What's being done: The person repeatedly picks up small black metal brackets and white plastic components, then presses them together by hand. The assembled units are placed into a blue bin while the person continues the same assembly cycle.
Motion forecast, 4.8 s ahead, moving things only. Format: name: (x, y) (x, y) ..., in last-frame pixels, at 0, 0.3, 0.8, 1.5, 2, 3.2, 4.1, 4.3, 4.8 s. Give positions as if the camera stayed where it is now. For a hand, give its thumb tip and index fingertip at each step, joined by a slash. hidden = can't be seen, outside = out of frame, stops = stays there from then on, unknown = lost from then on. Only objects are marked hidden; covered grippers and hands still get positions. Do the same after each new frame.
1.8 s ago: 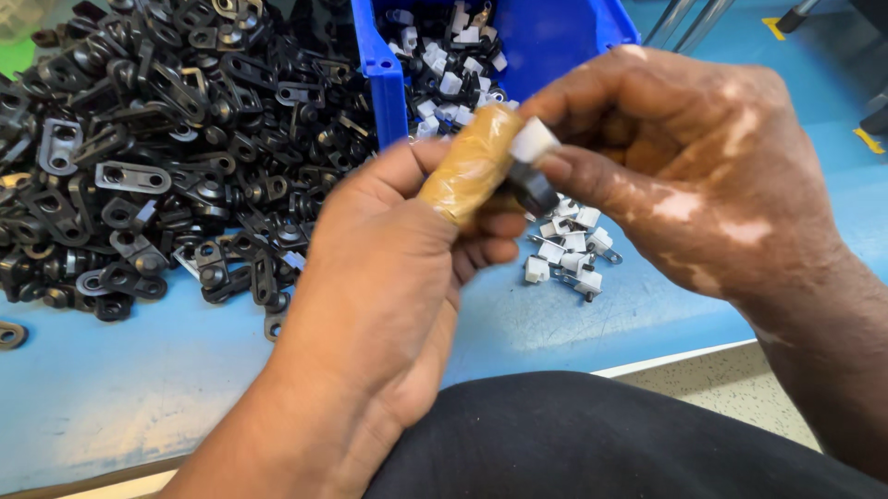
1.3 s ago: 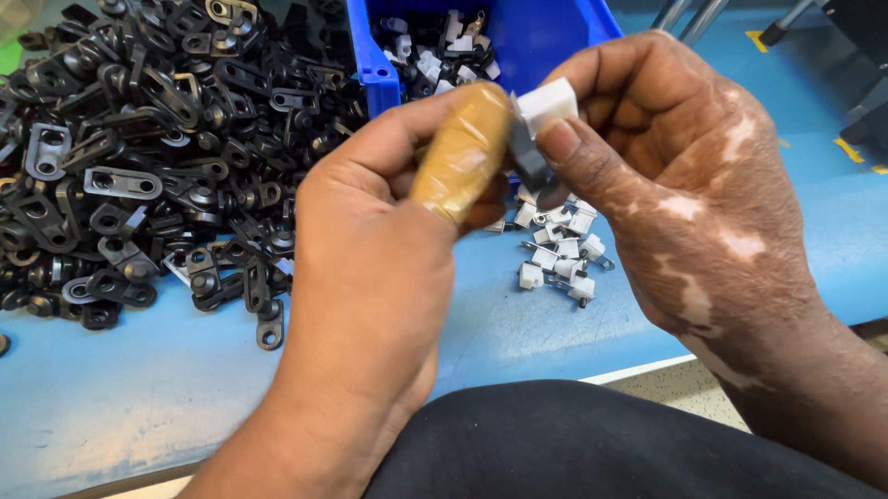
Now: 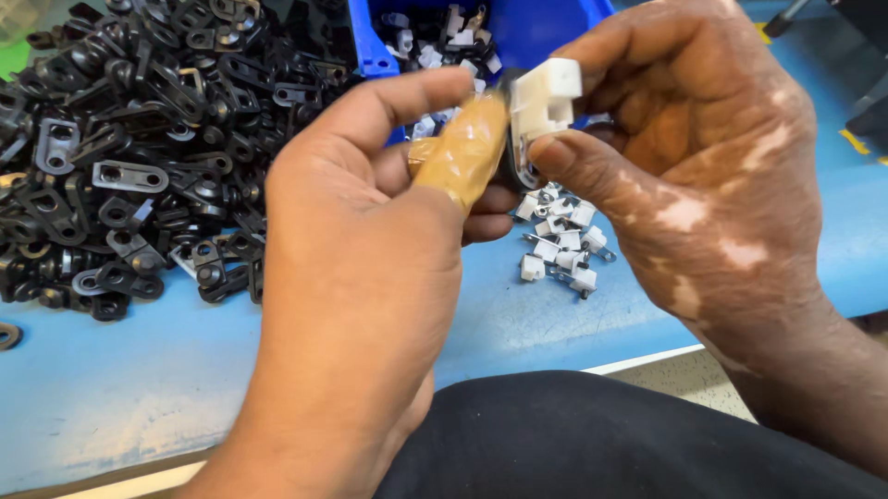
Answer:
black oval bracket: (512, 136) (521, 161) hidden hidden (522, 71) hidden hidden hidden hidden
white plastic component with metal plate: (542, 100) (556, 96) (592, 77) (549, 107) (546, 107) hidden hidden hidden hidden
black oval bracket: hidden hidden hidden hidden hidden hidden (483, 174) (478, 197) (477, 141)
white plastic component with metal plate: (533, 268) (533, 268) (533, 268) (533, 268) (533, 268) (534, 264) (546, 125) (541, 112) (516, 142)
left hand: (483, 139)/(471, 98) (534, 52)/(538, 2) (510, 108)/(439, 12) (471, 112)/outside (462, 107)/(453, 62) (408, 278)/(408, 255) (477, 183)/(491, 147) (451, 162)/(478, 144) (440, 155)/(484, 164)
right hand: (543, 144)/(586, 66) (542, 119)/(583, 71) (539, 112)/(584, 65) (508, 114)/(534, 86) (514, 141)/(578, 68) (532, 278)/(521, 247) (554, 124)/(538, 100) (560, 131)/(556, 85) (524, 152)/(513, 102)

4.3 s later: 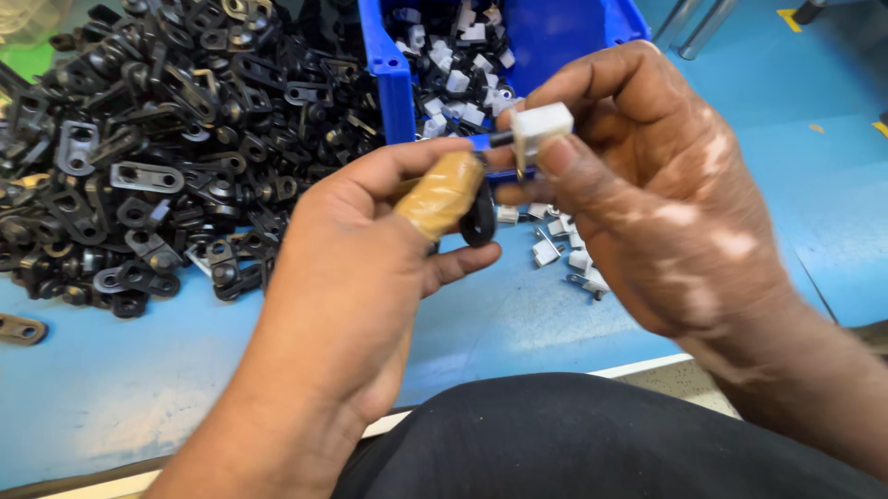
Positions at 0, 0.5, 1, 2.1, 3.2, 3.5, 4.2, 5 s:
black oval bracket: (479, 211) (477, 157) (506, 70) (530, 89) (592, 89) (576, 83) hidden hidden
white plastic component with metal plate: (541, 129) (515, 160) (538, 25) (650, 46) (585, 147) (595, 124) hidden hidden
black oval bracket: (444, 272) (444, 272) (444, 272) (444, 272) hidden hidden (461, 254) (510, 217)
white plastic component with metal plate: (545, 251) (545, 251) (545, 251) (545, 251) (545, 251) (545, 251) (545, 251) (553, 173)
left hand: (451, 177)/(479, 157) (439, 170)/(485, 178) (520, 77)/outside outside (511, 166)/(519, 109) (511, 100)/(526, 38) (474, 267)/(460, 236) (467, 175)/(515, 205)
right hand: (560, 149)/(557, 100) (524, 169)/(512, 119) (552, 60)/(550, 30) (616, 109)/(622, 95) (529, 221)/(631, 119) (564, 225)/(643, 141) (518, 274)/(504, 224) (573, 186)/(562, 143)

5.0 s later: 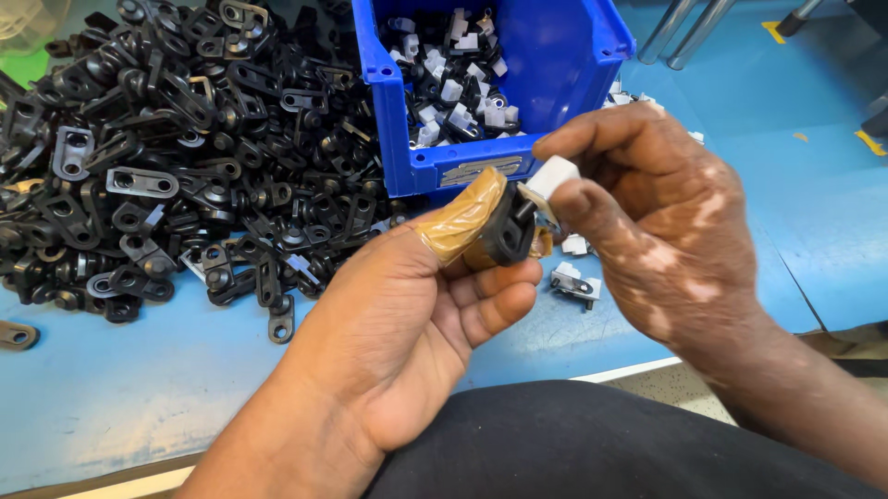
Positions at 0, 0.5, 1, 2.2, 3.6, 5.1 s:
black oval bracket: (509, 226) (530, 178) (545, 193) hidden (537, 113) hidden
white plastic component with metal plate: (551, 184) (569, 171) (572, 122) (667, 120) (589, 146) hidden
white plastic component with metal plate: (565, 274) (565, 274) (565, 274) (565, 274) (565, 274) (567, 255)
left hand: (468, 186)/(514, 214) (486, 158)/(531, 186) (494, 187)/(488, 120) (533, 104)/(515, 41) (508, 93)/(511, 4) (425, 256)/(414, 225)
right hand: (571, 197)/(560, 155) (573, 183)/(551, 135) (553, 146)/(554, 62) (585, 137)/(614, 111) (556, 200)/(613, 124) (555, 278)/(558, 237)

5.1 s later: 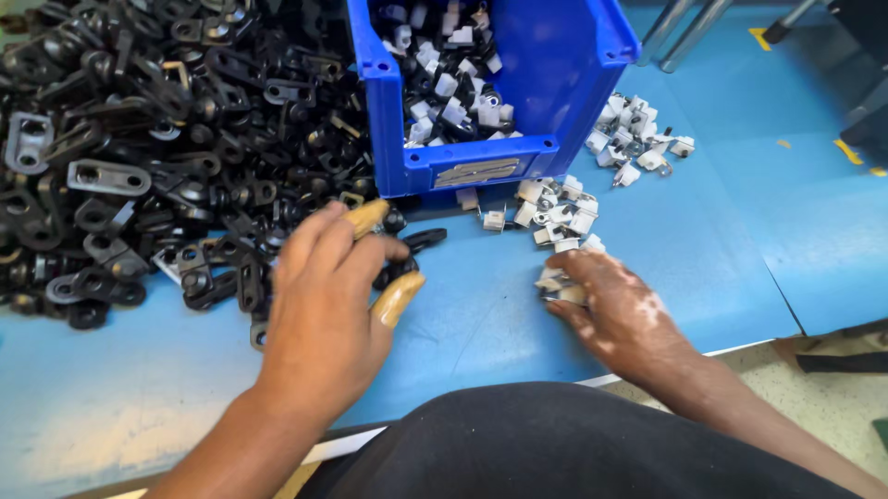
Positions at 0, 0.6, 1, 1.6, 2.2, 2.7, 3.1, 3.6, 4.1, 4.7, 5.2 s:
black oval bracket: (395, 269) (497, 261) (485, 293) (449, 219) (491, 240) (490, 236) (500, 213) (521, 205) (485, 140) (498, 196) (468, 123)
white plastic component with metal plate: (552, 279) (589, 229) (597, 224) (536, 212) (500, 184) (531, 213) (568, 177) (607, 203) (546, 209) (512, 245) (473, 126)
left hand: (407, 289)/(395, 257) (470, 271)/(487, 258) (473, 278)/(471, 274) (421, 240)/(473, 258) (485, 231)/(469, 142) (453, 233)/(456, 180) (466, 220)/(448, 160) (504, 202)/(479, 148) (470, 214)/(430, 126) (440, 218)/(437, 153) (371, 363)/(366, 331)
right hand: (541, 307)/(543, 263) (600, 239)/(580, 232) (579, 248)/(567, 220) (546, 236)/(564, 174) (511, 213)/(500, 163) (528, 228)/(541, 142) (566, 220)/(600, 181) (559, 206)/(554, 176) (512, 230)/(533, 165) (490, 290)/(569, 218) (516, 219)/(529, 143)

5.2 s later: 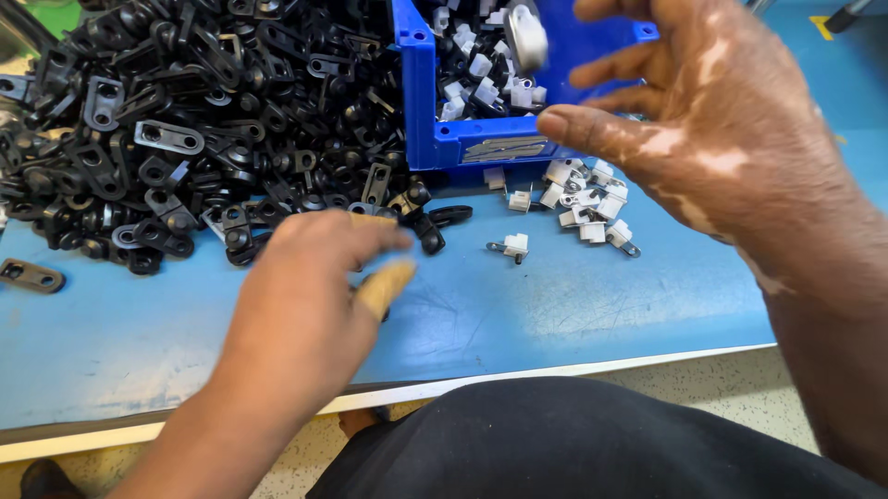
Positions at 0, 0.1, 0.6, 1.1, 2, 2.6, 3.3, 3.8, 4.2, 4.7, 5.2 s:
black oval bracket: hidden (379, 293) (461, 214) (511, 133) (518, 93) (561, 107) (577, 62) (561, 60) (546, 58) (604, 64) hidden
white plastic component with metal plate: (515, 245) (515, 245) (531, 181) (576, 130) (562, 79) (640, 68) (683, 41) (596, 91) (589, 90) (628, 119) hidden
black oval bracket: (450, 215) (450, 215) (450, 215) (450, 215) (450, 215) (450, 215) (450, 215) (450, 215) (450, 215) (450, 215) (485, 218)
left hand: (402, 282)/(400, 254) (395, 315)/(398, 287) (439, 181)/(461, 189) (469, 141)/(512, 172) (512, 147)/(496, 56) (576, 11)/outside (538, 85)/(534, 13) (503, 81)/outside (469, 129)/(463, 44) (520, 161)/(513, 50) (481, 244)/(464, 223)
right hand: (560, 142)/(582, 65) (544, 177)/(547, 137) (535, 199)/(537, 190) (567, 158)/(571, 112) (559, 128)/(562, 74) (581, 125)/(657, 43) (616, 114)/(635, 83) (542, 101)/(563, 51) (524, 115)/(575, 23) (565, 163)/(633, 101) (536, 215)/(554, 178)

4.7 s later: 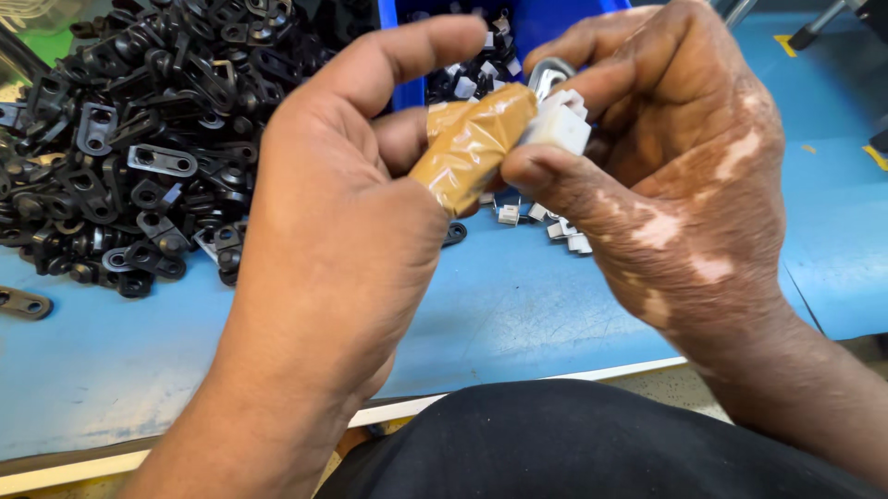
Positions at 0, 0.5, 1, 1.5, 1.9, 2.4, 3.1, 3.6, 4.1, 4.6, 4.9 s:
black oval bracket: (452, 234) (476, 230) (488, 228) (504, 183) (508, 162) (519, 72) (524, 94) (510, 69) (496, 43) (546, 68) hidden
white plastic component with metal plate: (508, 213) (508, 213) (555, 191) (567, 144) (568, 137) (563, 57) (572, 38) (595, 69) (554, 60) (537, 112) (595, 98)
left hand: (482, 170)/(471, 70) (463, 253)/(446, 234) (487, 256)/(487, 209) (470, 170)/(505, 192) (462, 175)/(495, 195) (499, 136)/(486, 58) (484, 79)/(493, 73) (509, 94)/(499, 60) (478, 34)/outside (522, 70)/outside (488, 184)/(472, 114)
right hand: (514, 169)/(573, 112) (515, 223)/(530, 188) (540, 197)/(536, 174) (556, 175)/(567, 125) (588, 171)/(575, 124) (557, 125)/(568, 58) (549, 91)/(608, 42) (543, 93)/(573, 80) (529, 97)/(541, 55) (505, 175)/(595, 92) (540, 154)/(594, 72)

